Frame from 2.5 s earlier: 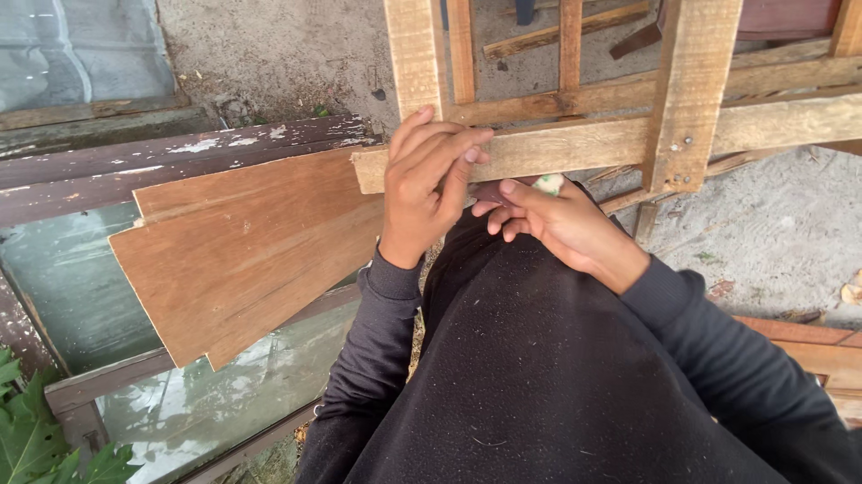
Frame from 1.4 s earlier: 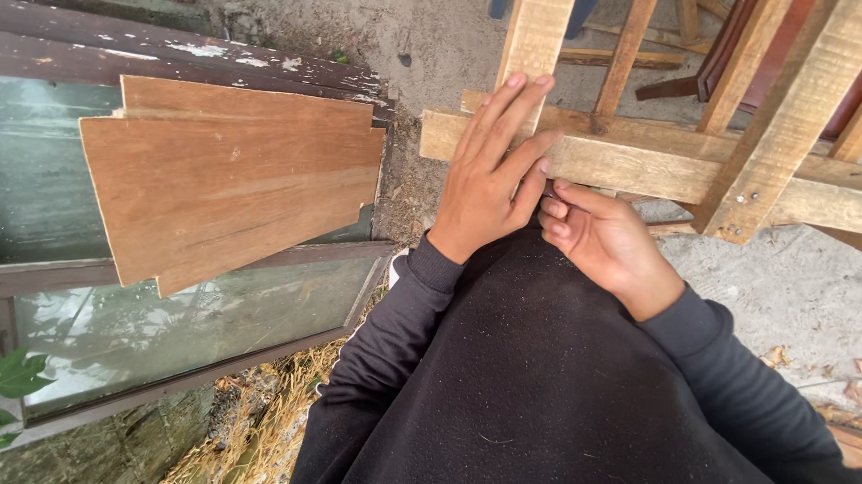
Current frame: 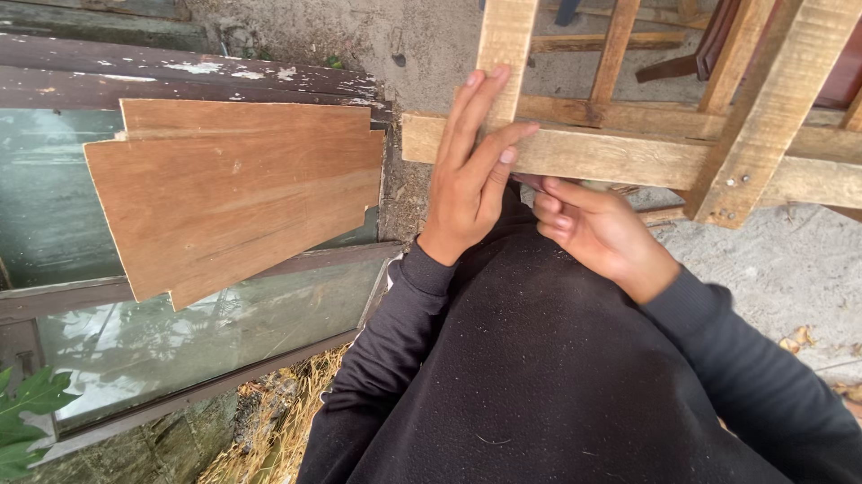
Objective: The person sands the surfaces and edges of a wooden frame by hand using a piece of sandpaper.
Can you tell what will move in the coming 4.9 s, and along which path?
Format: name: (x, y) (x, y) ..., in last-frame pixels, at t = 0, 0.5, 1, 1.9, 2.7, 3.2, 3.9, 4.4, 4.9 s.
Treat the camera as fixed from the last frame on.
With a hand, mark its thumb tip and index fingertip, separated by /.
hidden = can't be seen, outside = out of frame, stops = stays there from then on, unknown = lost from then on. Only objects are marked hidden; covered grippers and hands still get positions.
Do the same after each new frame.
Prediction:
folded dark red sandpaper: (541, 183) (562, 182) (560, 185) (623, 187) (549, 181) (551, 189) (551, 177) (562, 176) (625, 186)
right hand: (559, 181)/(531, 181) (567, 183)/(544, 187) (567, 186)/(532, 184) (628, 188)/(597, 190) (566, 178)/(570, 194) (569, 188)/(558, 194) (574, 178)/(554, 182) (584, 178)/(565, 183) (616, 184)/(608, 197)

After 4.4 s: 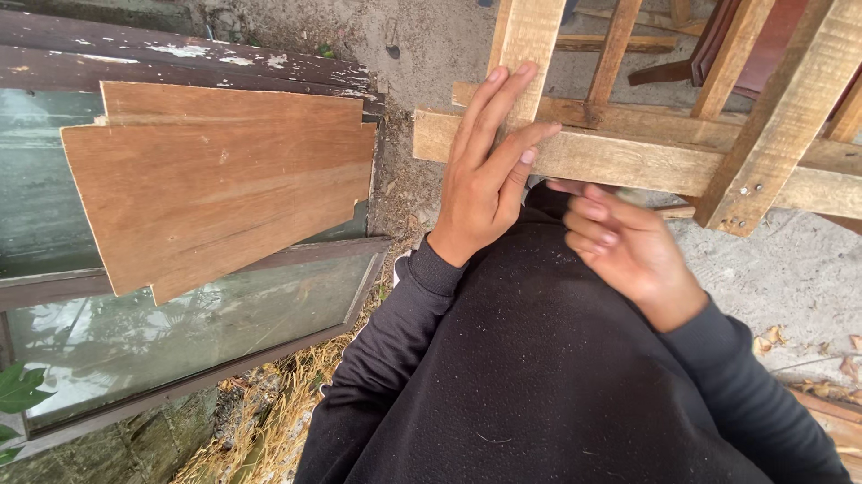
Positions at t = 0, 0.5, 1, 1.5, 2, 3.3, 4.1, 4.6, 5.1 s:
folded dark red sandpaper: (576, 187) (639, 200) (562, 183) (579, 178) (606, 174) (633, 191) (639, 196) (593, 180) (601, 181)
left hand: (531, 147)/(555, 127) (525, 149)/(548, 130) (527, 147)/(549, 129) (547, 141)/(572, 120) (535, 141)/(547, 104) (536, 145)/(554, 133) (507, 140)/(527, 119) (491, 114)/(495, 78) (514, 126)/(527, 87)
right hand: (599, 190)/(579, 194) (630, 197)/(622, 210) (562, 187)/(547, 184) (595, 179)/(564, 177) (613, 178)/(581, 171) (620, 187)/(607, 193) (638, 182)/(599, 191) (577, 166)/(554, 173) (579, 180)/(567, 191)

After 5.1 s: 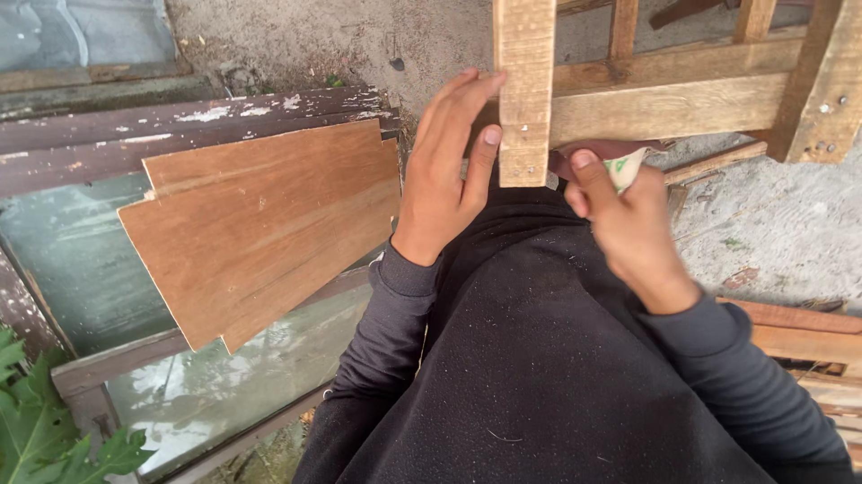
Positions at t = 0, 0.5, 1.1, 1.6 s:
folded dark red sandpaper: (603, 159) (658, 154) (639, 154) (602, 150)
left hand: (491, 126)/(496, 82) (476, 133)/(503, 97) (567, 132)/(558, 82) (568, 128)/(560, 84)
right hand: (579, 163)/(568, 177) (640, 152)/(622, 165) (652, 165)/(679, 154) (590, 163)/(606, 82)

